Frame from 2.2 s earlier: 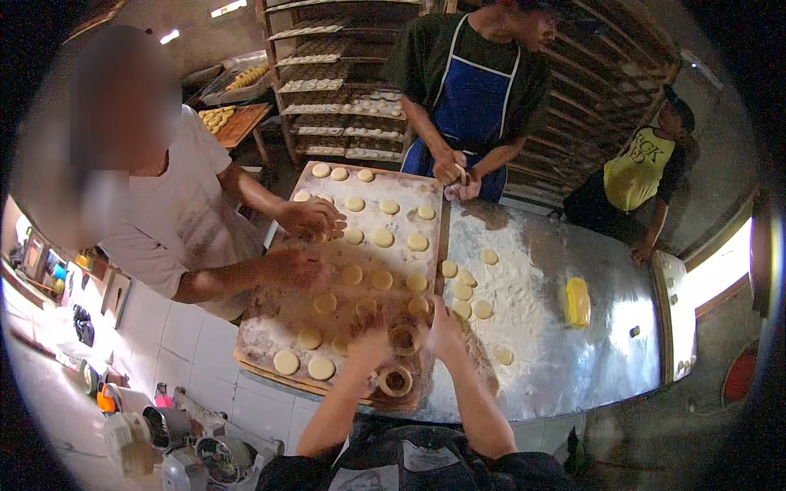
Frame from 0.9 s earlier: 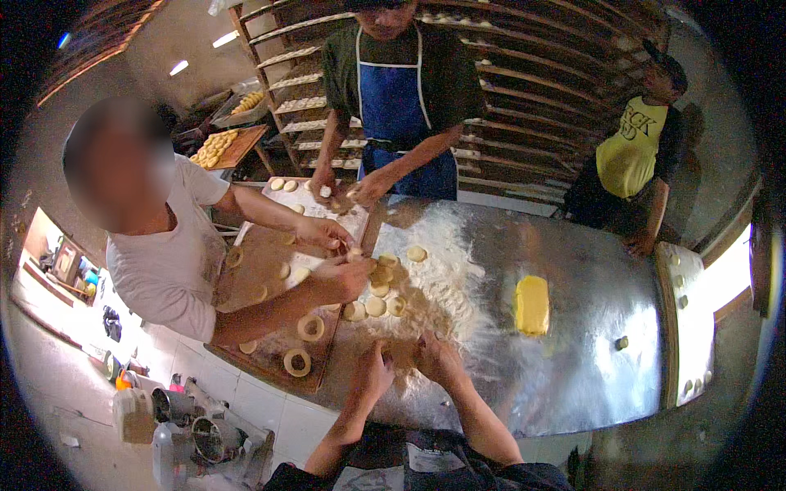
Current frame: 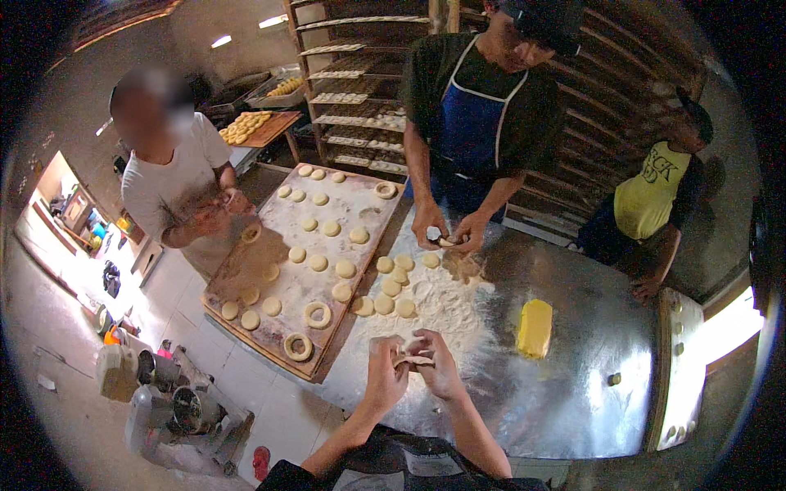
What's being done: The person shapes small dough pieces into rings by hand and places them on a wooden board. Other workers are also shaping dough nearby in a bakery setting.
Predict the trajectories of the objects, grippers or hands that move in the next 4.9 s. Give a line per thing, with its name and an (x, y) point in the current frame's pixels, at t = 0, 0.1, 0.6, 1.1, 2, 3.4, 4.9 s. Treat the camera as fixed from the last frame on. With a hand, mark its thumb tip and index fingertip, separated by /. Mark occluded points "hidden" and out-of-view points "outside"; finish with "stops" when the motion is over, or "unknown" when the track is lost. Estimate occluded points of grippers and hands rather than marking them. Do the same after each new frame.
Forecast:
dough piece: (415, 360) (406, 356) (362, 348) (299, 325) (263, 327) (271, 331) (271, 331)
dough piece: hidden hidden hidden hidden hidden (441, 350) (403, 351)
left hand: (405, 363)/(405, 344) (398, 362)/(397, 341) (373, 354)/(369, 346) (319, 324)/(319, 320) (267, 324)/(258, 308) (291, 301)/(289, 296) (403, 341)/(404, 335)
right hand: (411, 364)/(415, 336) (411, 371)/(408, 345) (376, 345)/(370, 334) (321, 316)/(323, 300) (285, 315)/(307, 285) (439, 355)/(449, 346) (424, 338)/(416, 324)

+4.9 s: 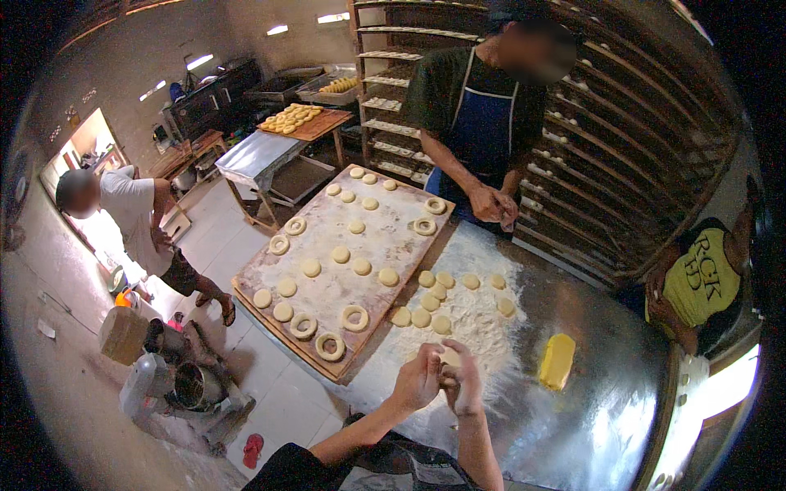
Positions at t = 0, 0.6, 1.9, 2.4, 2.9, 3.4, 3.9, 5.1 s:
dough piece: (442, 366) (375, 304) (327, 302) stops
dough piece: (388, 276) (388, 276) (388, 276) (396, 294) (489, 349) (488, 357) (462, 358) (382, 285)
left hand: (439, 357)/(439, 351) (381, 309)/(383, 308) (323, 298)/(331, 279) (369, 276)/(371, 264) (440, 337)/(449, 330) (483, 363)/(480, 354) (451, 358)/(455, 341) (388, 281)/(392, 279)
right hand: (462, 356)/(453, 342) (387, 315)/(388, 298) (354, 303)/(373, 277) (399, 297)/(413, 288) (483, 354)/(493, 347) (482, 361)/(495, 341) (483, 347)/(470, 339) (407, 283)/(399, 270)

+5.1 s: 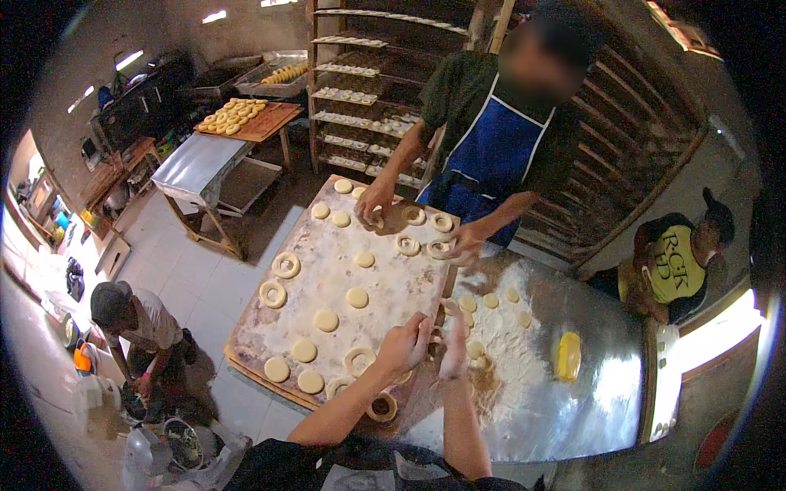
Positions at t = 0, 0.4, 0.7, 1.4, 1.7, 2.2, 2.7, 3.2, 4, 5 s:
dough piece: (436, 338) (410, 330) (413, 328) (409, 334) stops
dough piece: hidden hidden hidden (493, 378) (519, 393) (540, 399) (523, 397) (461, 325) (423, 294) (423, 306)
left hand: (431, 326)/(426, 319) (407, 304)/(397, 286) (397, 328)/(399, 304) (456, 375)/(454, 358) (502, 396)/(496, 387) (514, 403)/(517, 380) (493, 376)/(490, 370) (451, 326)/(445, 324) (407, 305)/(408, 277) (477, 366)/(468, 359)
right hand: (456, 327)/(435, 309) (426, 308)/(455, 291) (414, 337)/(439, 307) (482, 384)/(489, 375) (504, 396)/(514, 377) (536, 394)/(523, 374) (546, 375)/(511, 361) (468, 326)/(452, 310) (426, 303)/(452, 279) (490, 370)/(495, 356)

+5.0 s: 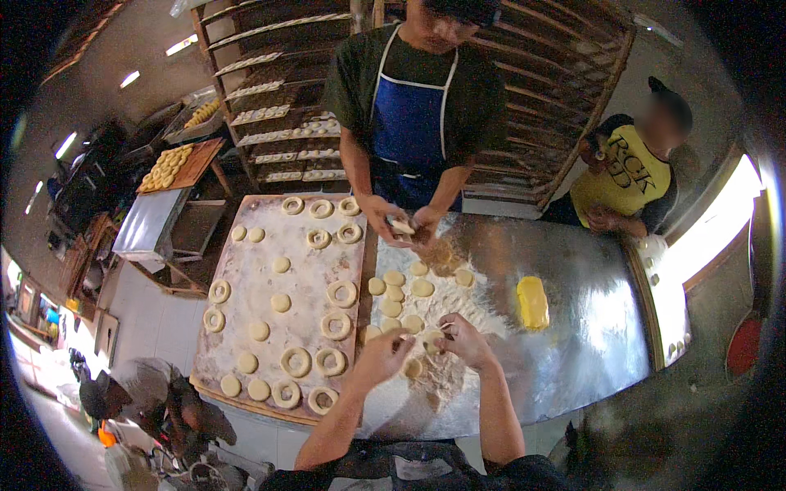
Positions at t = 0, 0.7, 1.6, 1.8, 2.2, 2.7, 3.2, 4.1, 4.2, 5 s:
dough piece: (430, 336) (442, 357) (368, 349) (362, 353) (331, 338) (305, 323) (303, 324) stops
dough piece: (280, 302) (280, 302) (280, 302) (280, 302) (280, 302) (280, 302) (275, 307) (475, 348) (477, 349) (449, 350)
dough piece: (258, 330) (258, 330) (258, 330) (258, 330) (258, 330) (258, 330) (256, 323) (413, 374) (413, 374) hidden
left hand: (411, 341)/(404, 336) (431, 363)/(433, 346) (368, 346)/(367, 345) (340, 340)/(343, 337) (311, 306)/(308, 302) (301, 326)/(284, 303) (272, 330)/(263, 322) (472, 353)/(468, 346) (474, 354)/(471, 346) (438, 342)/(431, 332)
right hand: (432, 341)/(437, 325) (453, 365)/(440, 341) (382, 352)/(364, 333) (367, 328)/(352, 315) (310, 305)/(310, 292) (312, 322)/(314, 282) (277, 309)/(281, 295) (473, 352)/(479, 334) (474, 353)/(481, 334) (446, 334)/(433, 319)

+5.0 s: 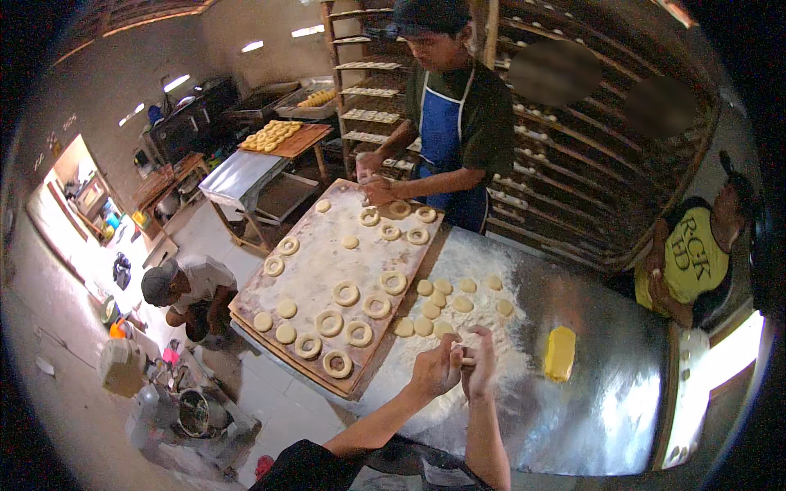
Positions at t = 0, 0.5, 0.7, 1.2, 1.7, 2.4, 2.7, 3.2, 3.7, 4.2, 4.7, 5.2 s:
dough piece: (464, 356) (373, 318) (354, 307) (328, 283) (323, 285) stops
dough piece: (285, 333) (285, 333) (285, 333) (285, 333) (285, 333) (278, 341) (407, 348) (498, 353) (486, 362) (447, 347) (390, 330) (327, 306)
dough piece: (286, 308) (286, 308) (286, 308) (286, 308) (287, 311) (288, 315) (362, 321) (471, 328) (485, 337) hidden hidden hidden
left hand: (457, 347)/(455, 338) (374, 308)/(378, 307) (351, 298)/(351, 294) (326, 272)/(326, 272) (323, 283)/(314, 263) (290, 316)/(283, 310) (372, 331)/(375, 319) (474, 337)/(480, 327) (484, 369)/(482, 358) (440, 354)/(443, 330) (377, 312)/(381, 313) (323, 288)/(327, 292)
right hand: (466, 342)/(461, 327) (385, 308)/(385, 295) (366, 293)/(364, 282) (331, 264)/(338, 260) (334, 283)/(347, 257) (280, 349)/(282, 344) (405, 355)/(413, 341) (492, 361)/(501, 351) (482, 368)/(493, 350) (464, 345)/(457, 329) (410, 307)/(396, 300) (329, 286)/(331, 275)

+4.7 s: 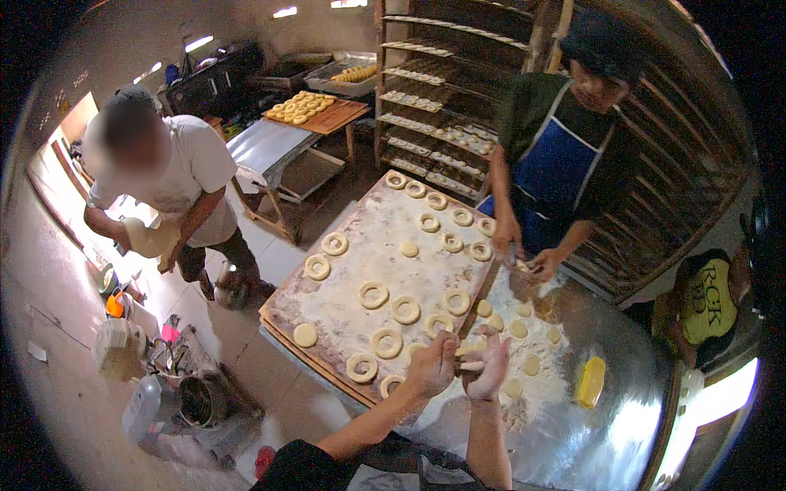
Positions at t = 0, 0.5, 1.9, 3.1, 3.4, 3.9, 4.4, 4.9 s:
dough piece: (469, 365) (396, 331) (353, 321) stops
dough piece: (305, 334) (305, 334) (300, 336) (533, 397) (524, 404) (480, 376) (395, 369) (345, 340)
left hand: (453, 342)/(453, 341) (391, 308)/(390, 311) (274, 330)/(263, 315) (528, 400)/(523, 392) (518, 407)/(525, 390) (475, 385)/(475, 369) (390, 350)/(389, 345) (343, 328)/(343, 324)
right hand: (494, 342)/(470, 329) (399, 308)/(396, 291) (301, 343)/(307, 333) (531, 397)/(539, 386) (515, 386)/(532, 366) (501, 371)/(488, 359) (418, 351)/(395, 336) (343, 329)/(357, 307)

